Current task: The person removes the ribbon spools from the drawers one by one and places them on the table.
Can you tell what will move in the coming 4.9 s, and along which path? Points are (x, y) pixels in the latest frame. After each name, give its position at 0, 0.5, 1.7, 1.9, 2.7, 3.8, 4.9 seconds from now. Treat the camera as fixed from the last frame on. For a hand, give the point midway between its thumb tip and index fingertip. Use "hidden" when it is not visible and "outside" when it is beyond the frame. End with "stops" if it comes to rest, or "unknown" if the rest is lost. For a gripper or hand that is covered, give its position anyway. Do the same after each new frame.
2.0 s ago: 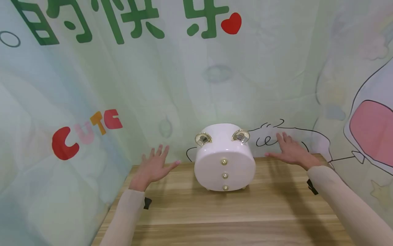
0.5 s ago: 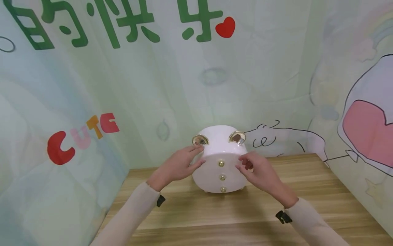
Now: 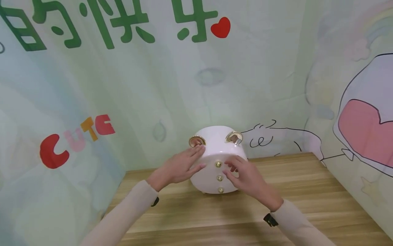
white arched drawer with gold knob: (219, 163) (219, 163) (218, 163) (219, 164) (219, 173) (220, 185) (221, 189)
right hand: (216, 167) (210, 168) (208, 164) (208, 165) (209, 177) (211, 189) (210, 195)

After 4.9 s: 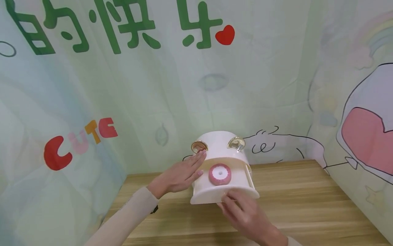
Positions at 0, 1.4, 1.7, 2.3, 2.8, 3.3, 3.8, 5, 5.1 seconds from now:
pink ribbon spool: (220, 174) (220, 174) (217, 174) (216, 174) (216, 174) (219, 174) (222, 171) (253, 166) (257, 168)
right hand: (213, 199) (210, 174) (206, 178) (204, 178) (204, 178) (204, 178) (210, 175) (241, 170) (243, 170)

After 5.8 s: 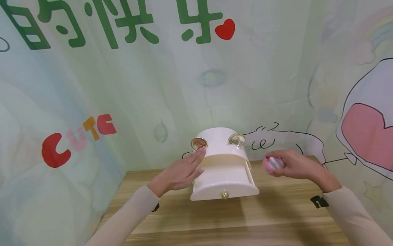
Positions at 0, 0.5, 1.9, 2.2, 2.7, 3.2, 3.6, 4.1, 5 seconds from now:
pink ribbon spool: (274, 165) (271, 167) (260, 176) (260, 175) (262, 176) stops
right hand: (259, 166) (256, 168) (250, 177) (248, 176) (249, 169) (251, 163) (248, 165) (243, 171) (215, 198)

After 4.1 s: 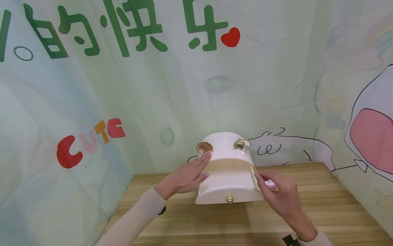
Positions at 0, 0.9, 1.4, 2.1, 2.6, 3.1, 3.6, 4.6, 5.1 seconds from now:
white arched drawer with gold knob: (230, 195) (230, 195) (228, 191) (228, 174) (226, 170) stops
right hand: (248, 175) (220, 200) (217, 197) (216, 178) (215, 172) (215, 172) (216, 174) (216, 185) (218, 184)

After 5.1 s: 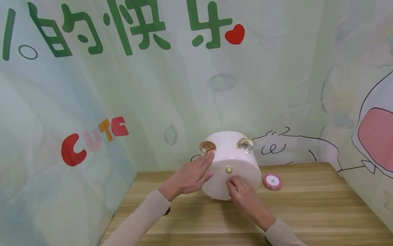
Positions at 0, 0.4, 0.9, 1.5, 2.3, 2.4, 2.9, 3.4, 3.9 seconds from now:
white rectangular drawer with gold knob: (229, 185) (229, 186) (231, 187) (232, 192) (234, 205) (234, 207) (235, 210) (235, 213) (235, 214)
right hand: (221, 184) (221, 183) (222, 187) (222, 193) (225, 206) (225, 208) (226, 211) (226, 215) (226, 218)

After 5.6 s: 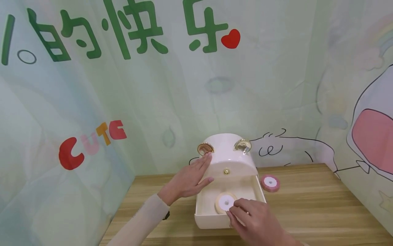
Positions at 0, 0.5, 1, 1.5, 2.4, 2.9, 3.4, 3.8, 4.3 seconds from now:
right hand: (221, 211) (218, 197) (219, 198) (216, 201) (216, 208) (216, 208) (217, 207) (218, 204) (222, 200)

